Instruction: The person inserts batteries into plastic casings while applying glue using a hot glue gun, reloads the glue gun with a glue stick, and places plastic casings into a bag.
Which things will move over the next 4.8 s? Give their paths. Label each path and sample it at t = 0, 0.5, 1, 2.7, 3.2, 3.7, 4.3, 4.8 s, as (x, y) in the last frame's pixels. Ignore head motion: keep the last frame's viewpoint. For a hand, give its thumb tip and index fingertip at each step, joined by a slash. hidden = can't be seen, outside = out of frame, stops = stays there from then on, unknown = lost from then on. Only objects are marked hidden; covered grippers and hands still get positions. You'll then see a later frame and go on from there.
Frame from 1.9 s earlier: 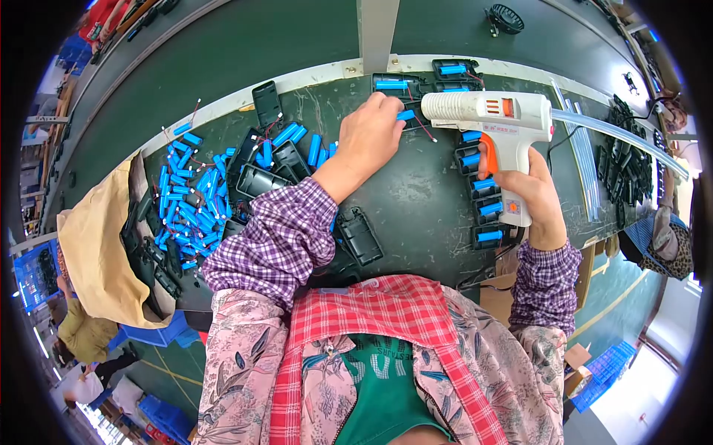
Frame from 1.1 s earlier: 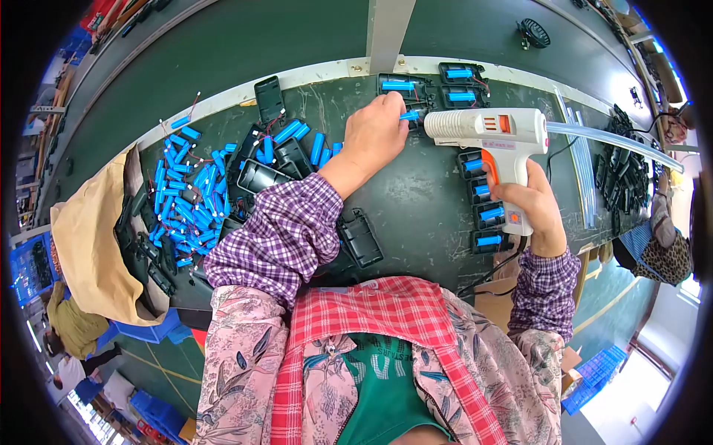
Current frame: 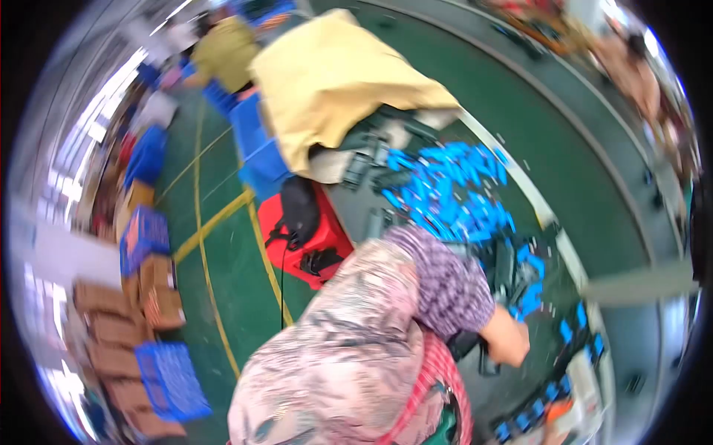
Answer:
white hot glue gun: (582, 400) (585, 387) (589, 390) hidden hidden (552, 396) (575, 416) (574, 410)
black plastic casing: (489, 358) (504, 360) (516, 365) hidden hidden hidden (558, 346) (558, 346)
left hand: (499, 358)/(505, 354) (498, 357)/(512, 358) (505, 370)/(524, 359) unknown
right hand: (549, 424)/(564, 414) (556, 421)/(580, 404) (569, 420)/(589, 405) unknown

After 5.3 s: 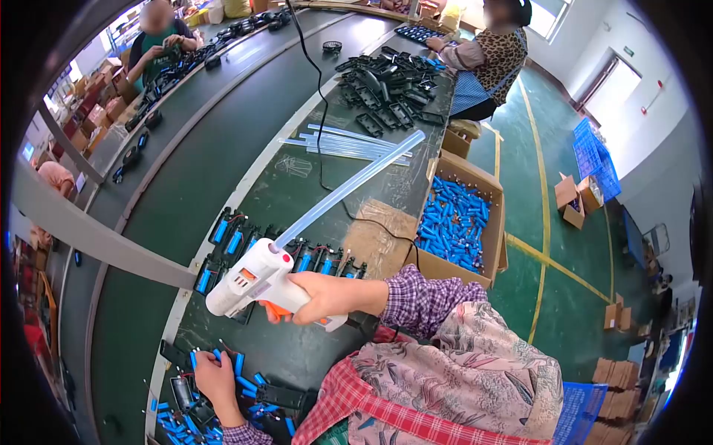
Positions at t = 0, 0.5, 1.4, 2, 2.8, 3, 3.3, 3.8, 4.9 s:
white hot glue gun: (258, 283) (269, 263) (266, 270) (261, 260) (270, 265) (263, 262) (273, 258) (276, 266) (289, 282)
blue battery with wires: (217, 357) (247, 351) (234, 343) (241, 306) (240, 306) (235, 304) stops
black plastic casing: (276, 397) (276, 397) (276, 397) (276, 397) (276, 397) (276, 397) (276, 397) hidden (253, 315)
left hand: (222, 355)/(212, 358) (249, 353)/(246, 342) (238, 347)/(229, 342) (243, 309)/(236, 308) (244, 313)/(233, 311) (243, 316)/(230, 315) (229, 374)/(226, 371) (287, 361)/(285, 358) (264, 324)/(238, 309)
right hand: (298, 323)/(267, 309) (305, 304)/(270, 285) (296, 299)/(277, 289) (292, 288)/(273, 279) (305, 292)/(282, 282) (300, 292)/(272, 277) (304, 290)/(281, 269) (308, 302)/(282, 281) (323, 311)/(302, 300)

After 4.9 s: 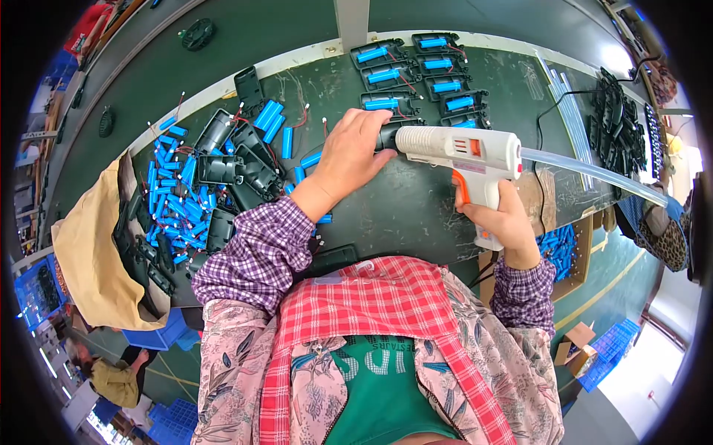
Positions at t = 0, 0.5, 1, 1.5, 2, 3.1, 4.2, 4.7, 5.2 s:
white hot glue gun: (470, 156) (481, 155) (473, 146) (468, 160) (506, 157) (486, 159) (370, 137) hidden hidden
blue battery with wires: (311, 160) (328, 149) (347, 138) (374, 173) (382, 151) (394, 132) hidden hidden hidden
left hand: (391, 153)/(390, 117) (355, 147)/(350, 132) (356, 159)/(348, 142) (370, 177)/(366, 165) (376, 160)/(371, 149) (385, 139)/(382, 130) (431, 182)/(439, 179) unknown
right hand: (469, 211)/(460, 180) (479, 214)/(464, 172) (480, 217)/(477, 191) (367, 148)/(350, 122) (500, 218)/(490, 175) (486, 213)/(480, 183) (398, 228)/(395, 174) unknown

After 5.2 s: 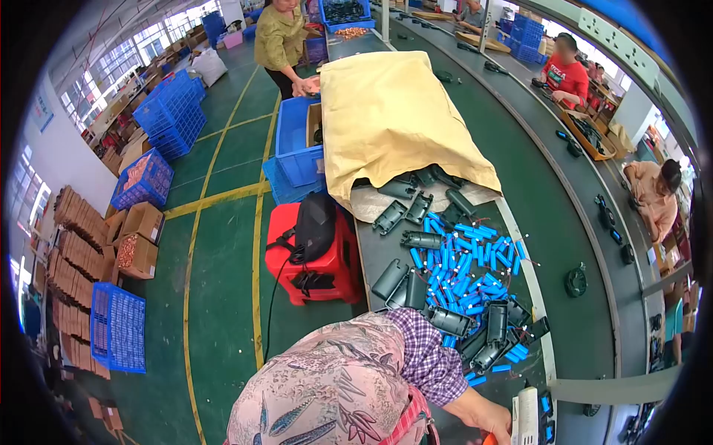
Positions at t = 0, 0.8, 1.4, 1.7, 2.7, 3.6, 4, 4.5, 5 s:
black plastic casing: (536, 329) (536, 329) (536, 329) (536, 329) (496, 401) (467, 433) (477, 427) stops
blue battery with wires: hidden hidden (477, 383) (477, 383) (477, 383) (477, 383) (477, 383) (488, 386) (501, 389)

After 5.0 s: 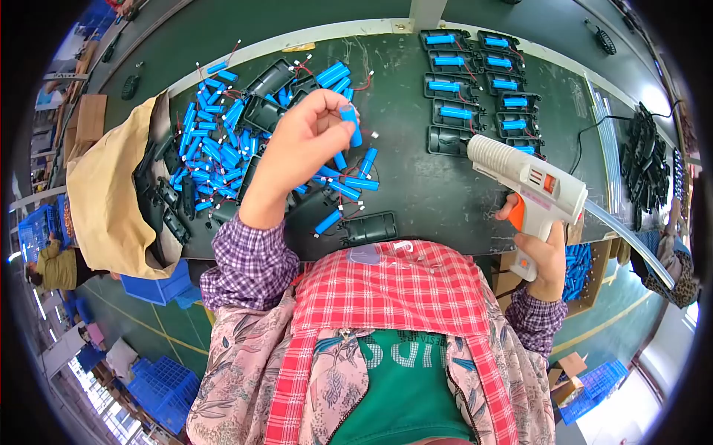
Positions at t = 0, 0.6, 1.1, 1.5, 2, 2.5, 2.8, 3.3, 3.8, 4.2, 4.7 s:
white hot glue gun: (535, 187) (533, 189) (541, 185) (537, 179) (535, 186) (546, 191) (544, 195) (546, 217) (518, 218) (530, 220) (533, 213)
blue battery with wires: (351, 126) (423, 172) (456, 143) (456, 143) (455, 143) (459, 141) (461, 141) stops
black plastic casing: (370, 228) (370, 228) (370, 228) (370, 228) (370, 228) (370, 228) (382, 233) (429, 183) (453, 170) stops
blue battery with wires: (367, 162) (367, 162) (367, 162) (367, 162) (367, 162) (367, 162) (367, 162) (367, 162) (367, 162) (376, 156) (357, 133)
left hand: (356, 135)/(357, 115) (413, 180)/(418, 166) (446, 148)/(446, 138) (444, 147)/(443, 138) (447, 145)/(445, 135) (384, 169)/(391, 157) (382, 228)/(395, 224) (419, 188)/(417, 163) (451, 190)/(442, 162) (379, 162)/(376, 141) (353, 142)/(356, 127)
right hand: (523, 244)/(515, 192) (521, 244)/(515, 194) (529, 238)/(522, 191) (528, 234)/(517, 195) (524, 241)/(516, 201) (534, 244)/(529, 191) (529, 250)/(526, 195) (531, 267)/(531, 210) (509, 267)/(504, 226) (519, 270)/(513, 223) (519, 268)/(513, 222)

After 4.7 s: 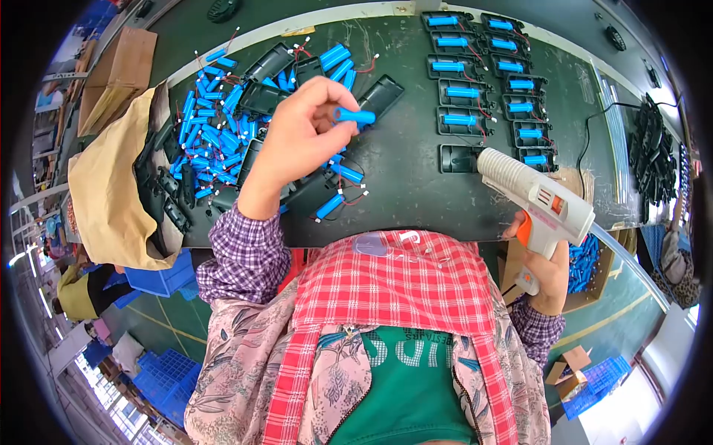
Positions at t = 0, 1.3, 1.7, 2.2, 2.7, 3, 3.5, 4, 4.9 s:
white hot glue gun: (543, 202) (545, 203) (544, 208) (550, 208) (566, 203) (567, 204) (574, 202) (570, 211) (526, 235)
black plastic casing: (460, 159) (460, 159) (460, 159) (461, 160) (484, 151) (483, 152) (483, 152) (483, 152) hidden
blue battery with wires: (355, 116) (465, 160) (465, 158) (463, 158) (482, 150) (483, 150) (483, 150) (483, 150) hidden
black plastic casing: (379, 98) (379, 98) (379, 98) (379, 98) (379, 98) (379, 98) (360, 102) (416, 150) (464, 182)
left hand: (351, 125)/(354, 109) (459, 167)/(458, 157) (457, 164)/(456, 153) (457, 174)/(437, 154) (475, 167)/(458, 141) (364, 99)/(370, 90) (348, 86)/(359, 76) (391, 126)/(404, 105) (452, 201)/(458, 169)
right hand: (526, 261)/(521, 211) (538, 257)/(529, 211) (536, 259)/(530, 216) (538, 260)/(533, 211) (547, 255)/(544, 208) (547, 255)/(544, 210) (550, 255)/(550, 203) (547, 263)/(547, 209) (516, 285)/(511, 242)

